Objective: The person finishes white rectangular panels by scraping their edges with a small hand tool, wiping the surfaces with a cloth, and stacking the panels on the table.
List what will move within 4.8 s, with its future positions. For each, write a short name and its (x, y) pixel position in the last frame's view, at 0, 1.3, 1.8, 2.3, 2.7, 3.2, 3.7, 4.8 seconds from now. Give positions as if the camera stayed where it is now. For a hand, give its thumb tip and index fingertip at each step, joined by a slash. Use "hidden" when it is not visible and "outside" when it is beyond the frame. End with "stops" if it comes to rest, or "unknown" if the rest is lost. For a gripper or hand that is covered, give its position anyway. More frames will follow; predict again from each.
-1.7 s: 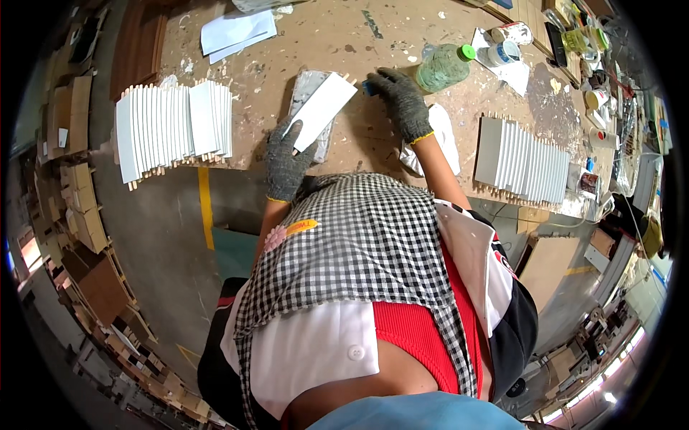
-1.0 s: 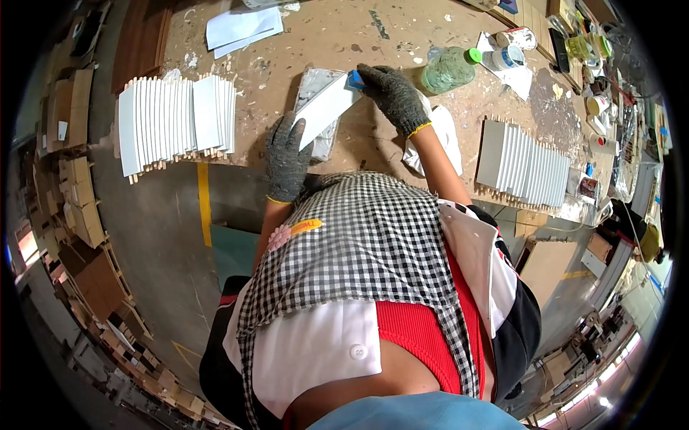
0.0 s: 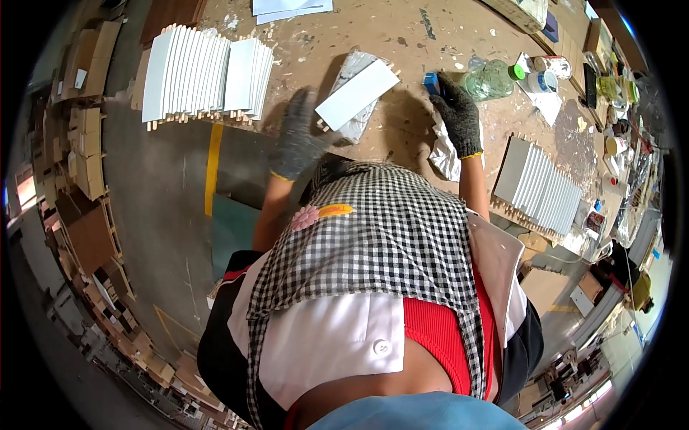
white panel with dowels: (357, 95) (376, 82) (371, 83) (367, 92) (367, 90) (350, 89) (338, 82) (323, 96)
small blue hand tool: (432, 83) (322, 116) (324, 118) (344, 131) (383, 103) (414, 91) (403, 89) (544, 98)
left hand: (332, 128)/(310, 88) (348, 130)/(331, 99) (350, 129)/(330, 97) (345, 128)/(322, 93) (347, 127)/(322, 93) (327, 99)/(339, 96) (326, 116)/(334, 108) (278, 122)/(281, 111)
right hand: (430, 96)/(435, 76) (349, 121)/(332, 104) (352, 119)/(338, 110) (369, 134)/(355, 124) (405, 114)/(394, 98) (424, 106)/(429, 90) (416, 101)/(418, 84) (531, 107)/(536, 111)

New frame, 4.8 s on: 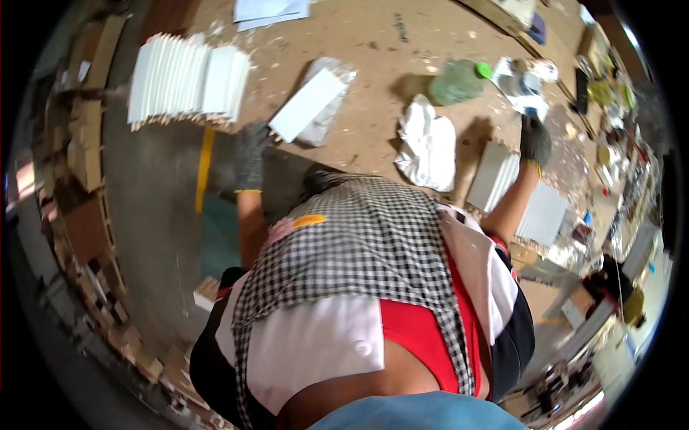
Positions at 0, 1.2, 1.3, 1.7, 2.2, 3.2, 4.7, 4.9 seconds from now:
white panel with dowels: (306, 104) (347, 105) (352, 105) (322, 109) (320, 90) (319, 102) (217, 64) (228, 93)
white cloth: (427, 145) (275, 108) (283, 126) (387, 66) (343, 122) (315, 144) (401, 145) (401, 174)
left hand: (261, 127)/(264, 117) (295, 124)/(314, 126) (295, 123)/(316, 125) (293, 118)/(319, 121) (299, 123)/(308, 107) (317, 129)/(302, 101) (232, 82)/(225, 62) (223, 84)/(213, 63)
right hand: (517, 123)/(524, 127) (293, 124)/(300, 103) (288, 130)/(289, 110) (388, 58)/(391, 59) (364, 134)/(354, 119) (331, 154)/(320, 137) (409, 162)/(408, 150) (409, 176)/(411, 155)

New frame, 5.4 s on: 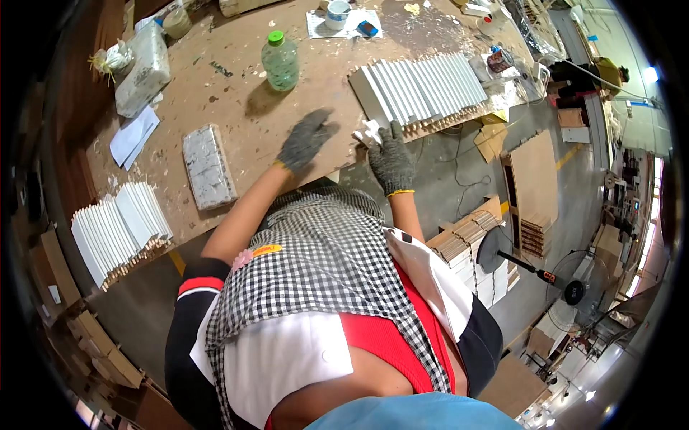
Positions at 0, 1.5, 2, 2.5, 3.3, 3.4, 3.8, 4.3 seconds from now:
white panel with dowels: (367, 97) (184, 189) (184, 182) (187, 223) (186, 182) stops
white cloth: (369, 133) (195, 133) (190, 238) (186, 209) (268, 138) stops
thin metal scraper blade: (221, 69) (221, 69) (221, 69) (221, 69) (221, 69) (221, 69) (203, 76) hidden
left hand: (336, 127)/(330, 113) (197, 212)/(191, 199) (169, 206)/(190, 191) (193, 230)/(185, 220) (205, 219)/(189, 202) (207, 210)/(177, 202) (211, 197)/(182, 192) (208, 197)/(179, 191)
right hand: (374, 147)/(382, 132) (190, 136)/(200, 129) (217, 243)/(201, 236) (179, 206)/(195, 194) (228, 108)/(228, 106) (210, 93)/(212, 91) (207, 78)/(211, 68) (238, 141)/(242, 139)

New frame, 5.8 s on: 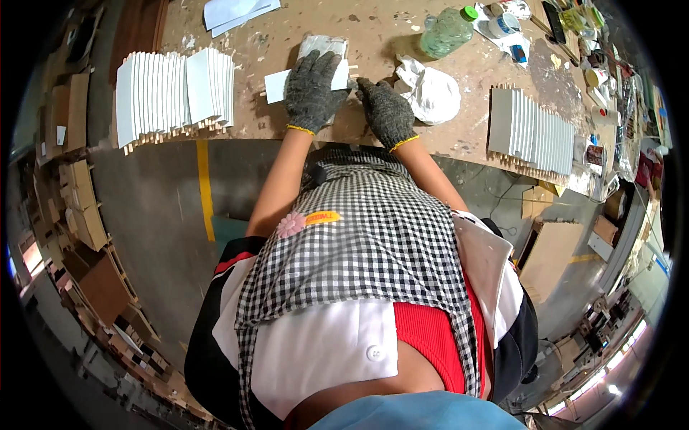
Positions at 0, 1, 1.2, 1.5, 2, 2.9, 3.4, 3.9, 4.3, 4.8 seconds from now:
thin metal scraper blade: (355, 84) (352, 84) (352, 83) (352, 82) (358, 83) (354, 82) (353, 83) (367, 76) (352, 82) (353, 82)
right hand: (362, 96)/(362, 81) (360, 94)/(361, 84) (358, 90)/(355, 79) (358, 92)/(362, 83) (364, 90)/(366, 83) (365, 87)/(364, 82) (359, 90)/(363, 82) (373, 82)/(371, 78) (358, 88)/(362, 84) (361, 87)/(366, 83)

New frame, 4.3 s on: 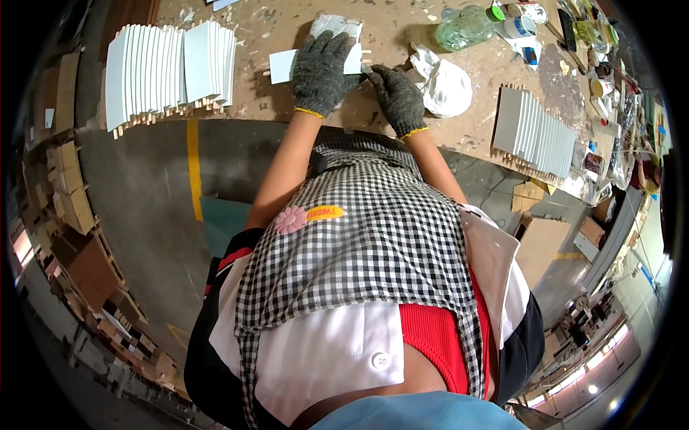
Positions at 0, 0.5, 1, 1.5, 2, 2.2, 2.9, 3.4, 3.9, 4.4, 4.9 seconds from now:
white panel with dowels: (314, 63) (313, 63) (315, 64) (315, 62) (317, 64) (315, 63) (314, 64) (315, 63) (316, 64) (332, 73) (373, 116)
thin metal scraper blade: (365, 69) (366, 69) (364, 68) (365, 67) (370, 60) (366, 67) (363, 67) (364, 66) (377, 61) (372, 70) (388, 112)
left hand: (350, 71)/(350, 41) (345, 69)/(349, 41) (351, 71)/(352, 39) (354, 68)/(351, 39) (359, 70)/(351, 40) (357, 72)/(351, 37) (354, 70)/(351, 40) (352, 70)/(350, 37) (362, 72)/(353, 36) (344, 91)/(320, 51) (382, 133)/(357, 100)
right hand: (371, 75)/(374, 71) (374, 75)/(378, 70) (368, 80)/(372, 72) (371, 75)/(373, 69) (374, 66)/(379, 64) (372, 76)/(375, 69) (369, 75)/(372, 69) (368, 73)/(372, 69) (380, 65)/(381, 60) (380, 85)/(377, 71) (392, 133)/(397, 127)

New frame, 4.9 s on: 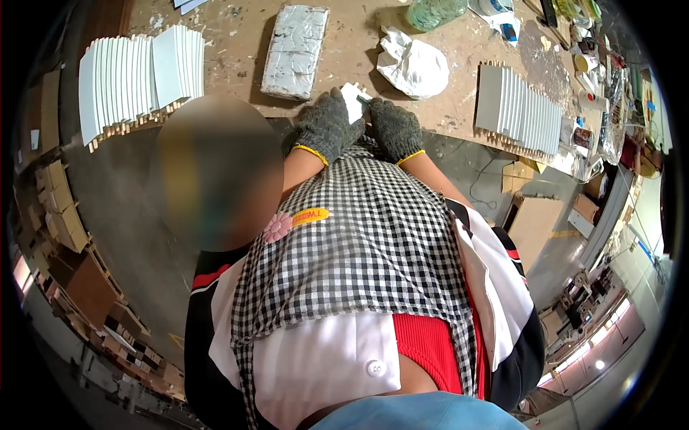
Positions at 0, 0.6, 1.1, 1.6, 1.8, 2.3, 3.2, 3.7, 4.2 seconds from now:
thin metal scraper blade: (364, 100) (367, 99) (364, 98) (378, 101) (364, 100) stops
left hand: (360, 122)/(332, 91) (362, 126)/(331, 96) (363, 126)/(334, 95) (360, 126)/(330, 93) (360, 126)/(331, 99) stops
right hand: (370, 122)/(374, 115) (371, 120)/(376, 115) (369, 120)/(367, 107) (376, 111)/(387, 107) (369, 117)/(374, 108) stops

